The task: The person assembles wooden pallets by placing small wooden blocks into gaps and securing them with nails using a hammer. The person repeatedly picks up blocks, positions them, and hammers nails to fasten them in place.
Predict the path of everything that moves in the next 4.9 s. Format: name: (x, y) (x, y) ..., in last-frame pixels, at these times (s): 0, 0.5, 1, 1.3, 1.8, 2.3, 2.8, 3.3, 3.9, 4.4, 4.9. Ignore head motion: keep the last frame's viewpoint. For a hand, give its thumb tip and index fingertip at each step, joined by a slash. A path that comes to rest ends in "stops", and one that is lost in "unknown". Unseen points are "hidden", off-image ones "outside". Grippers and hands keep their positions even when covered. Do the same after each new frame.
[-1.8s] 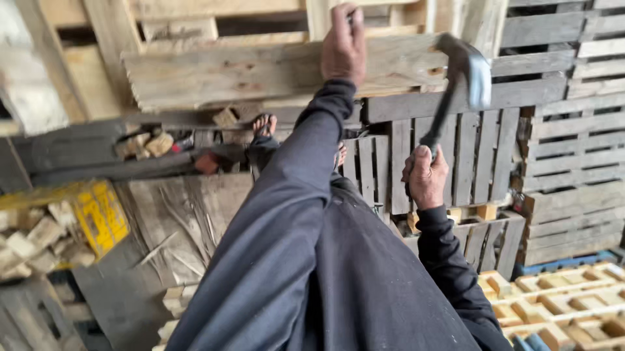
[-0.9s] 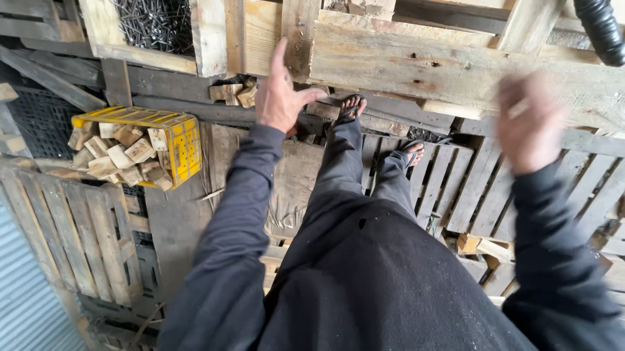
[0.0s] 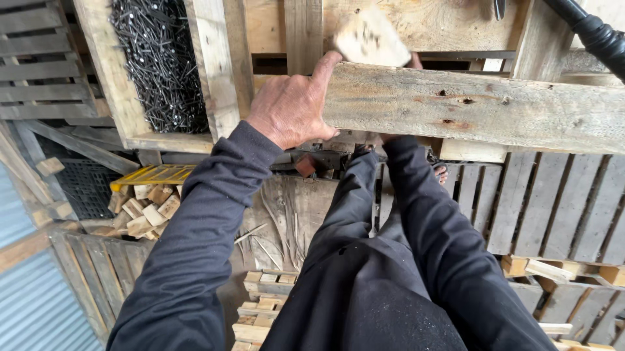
long weathered wooden plank: (477, 107) (514, 136) (498, 126) (492, 131) (489, 134) (484, 130) (494, 131) (473, 123) (467, 125) (466, 123) (497, 136)
pale wooden block with nail marks: (371, 41) (359, 31) stops
pale wooden block: (473, 150) (473, 150) (451, 156) (441, 154) hidden hidden hidden hidden hidden hidden hidden
left hand: (334, 134)/(331, 53) (320, 159)/(313, 89) (421, 161)/(427, 73) (425, 153)/(426, 80) (410, 161)/(403, 94) (410, 154)/(412, 84) (420, 153)/(423, 83) (428, 151)/(432, 75) (421, 136)/(429, 83) (426, 141)/(424, 88) (457, 120)/(430, 100)
right hand: (362, 85)/(398, 54) (395, 213)/(404, 192) (436, 167)/(467, 132) (427, 156)/(450, 127) (418, 146)/(440, 119) (463, 150)/(466, 134) (527, 142)/(504, 137) (451, 161)/(484, 130) (434, 137)/(445, 107) (436, 135)/(441, 111) (447, 187)/(486, 155)

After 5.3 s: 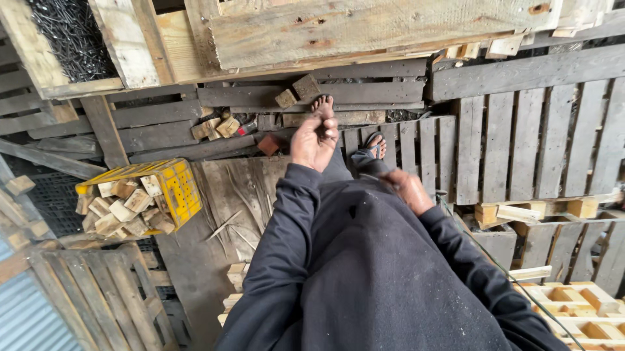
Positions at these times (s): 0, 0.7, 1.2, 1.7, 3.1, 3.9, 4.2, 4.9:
claw hammer with black handle: hidden hidden (460, 24) (439, 89) (426, 66) outside (442, 73) (416, 87)
small bunch of nails: hidden (358, 46) (372, 25) (375, 24) outside outside outside (339, 23)
left hand: (317, 112)/(327, 101) (376, 43)/(378, 43) (388, 25)/(386, 22) (387, 27)/(385, 19) outside outside outside/(345, 0) (356, 22)/(355, 15)
right hand: (383, 185)/(379, 175) outside (438, 73)/(440, 67) (419, 143)/(417, 142) (429, 105)/(425, 122) outside (431, 117)/(429, 127) (409, 116)/(411, 125)

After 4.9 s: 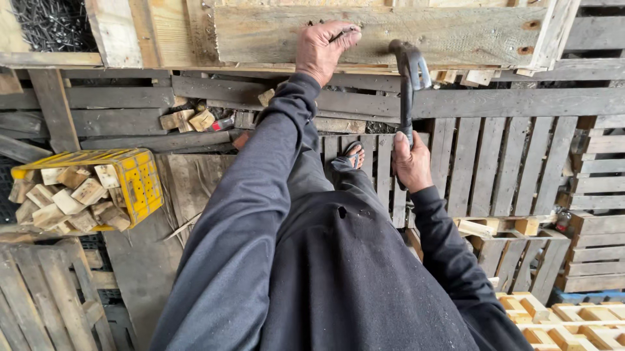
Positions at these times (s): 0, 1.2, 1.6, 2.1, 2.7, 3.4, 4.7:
claw hammer with black handle: (406, 105) (479, 122) (408, 89) (423, 89) (438, 80) (401, 102) outside
long weathered wooden plank: (379, 36) (376, 37) (375, 33) (375, 31) (374, 31) (383, 37) (369, 28)
pale wooden block with nail marks: outside outside outside outside outside outside (292, 29)
small bunch of nails: (342, 34) hidden hidden hidden hidden hidden (231, 61)
left hand: (358, 36)/(357, 29) (343, 0)/outside outside outside outside (349, 4)/outside (236, 55)/(240, 50)
right hand: (398, 131)/(398, 140) (461, 143)/(438, 138) (414, 128)/(410, 141) (431, 128)/(427, 136) (434, 125)/(433, 134) (398, 128)/(395, 140) (323, 21)/outside

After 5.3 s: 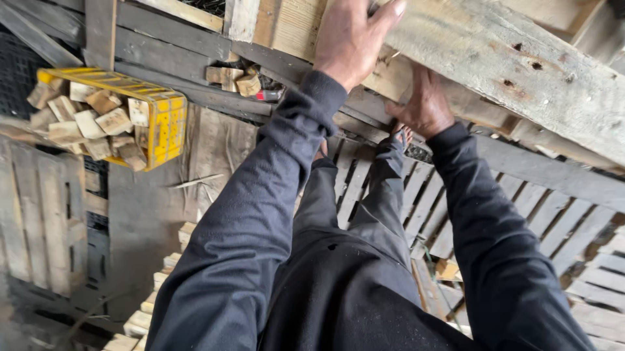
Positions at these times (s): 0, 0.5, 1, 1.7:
long weathered wooden plank: (522, 73) (485, 94) (481, 96) (480, 111)
left hand: (397, 7)/(378, 24) (358, 60)/(345, 61) (359, 84)/(341, 54) (348, 94)/(337, 57)
right hand: (382, 105)/(411, 48) (377, 99)/(385, 79) (390, 93)/(386, 72) (383, 96)/(386, 76)

